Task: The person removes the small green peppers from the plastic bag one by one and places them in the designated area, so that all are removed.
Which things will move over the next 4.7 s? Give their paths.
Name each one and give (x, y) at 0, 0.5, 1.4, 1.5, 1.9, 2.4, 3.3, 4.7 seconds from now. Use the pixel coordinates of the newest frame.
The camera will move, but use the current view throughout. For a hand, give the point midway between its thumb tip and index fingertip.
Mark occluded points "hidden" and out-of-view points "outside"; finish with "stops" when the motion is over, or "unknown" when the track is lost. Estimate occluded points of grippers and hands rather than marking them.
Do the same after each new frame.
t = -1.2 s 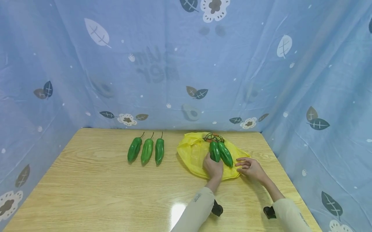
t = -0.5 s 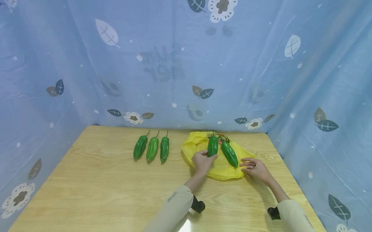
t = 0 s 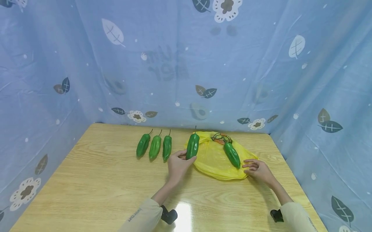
green pepper: (192, 147) (169, 167) (162, 183) stops
left hand: (193, 155) (168, 176) (162, 193) (162, 194) (162, 195) (164, 196) (205, 155) (232, 157)

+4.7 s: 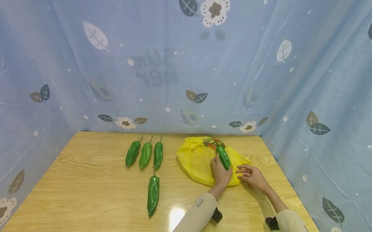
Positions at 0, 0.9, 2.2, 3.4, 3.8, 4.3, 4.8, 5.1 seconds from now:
green pepper: (223, 157) (220, 154) (218, 150) (187, 154) (169, 158) (155, 165) (136, 176) (133, 184)
left hand: (225, 161) (225, 163) (220, 156) (187, 164) (169, 168) (154, 173) (135, 185) (131, 194)

